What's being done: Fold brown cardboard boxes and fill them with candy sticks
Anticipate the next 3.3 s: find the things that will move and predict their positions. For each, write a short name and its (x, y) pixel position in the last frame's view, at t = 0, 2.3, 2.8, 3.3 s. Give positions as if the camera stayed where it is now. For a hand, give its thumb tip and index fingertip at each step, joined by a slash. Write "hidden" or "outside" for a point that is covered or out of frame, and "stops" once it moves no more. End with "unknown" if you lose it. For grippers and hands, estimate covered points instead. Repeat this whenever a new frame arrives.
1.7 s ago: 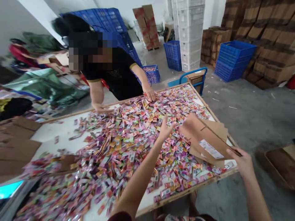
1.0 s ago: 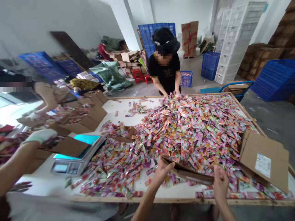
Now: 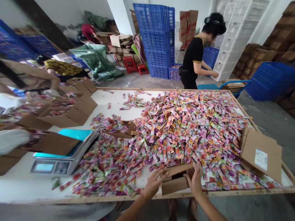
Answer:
brown cardboard box with white label: (177, 179) (183, 143) (137, 176) outside

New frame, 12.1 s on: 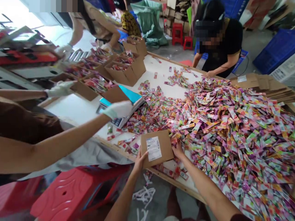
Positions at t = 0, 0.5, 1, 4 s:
brown cardboard box with white label: (157, 148) (165, 143) (169, 151) (150, 145)
left hand: (148, 151)/(142, 145) (156, 149)/(154, 146) (164, 154)/(162, 149) (197, 166)/(199, 162)
right hand: (172, 145)/(173, 140) (177, 132)/(178, 130) unknown

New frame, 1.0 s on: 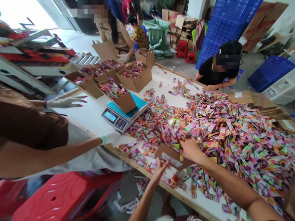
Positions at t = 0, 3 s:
brown cardboard box with white label: (171, 157) (158, 149)
left hand: (167, 159)/(164, 155) (198, 173)/(200, 169)

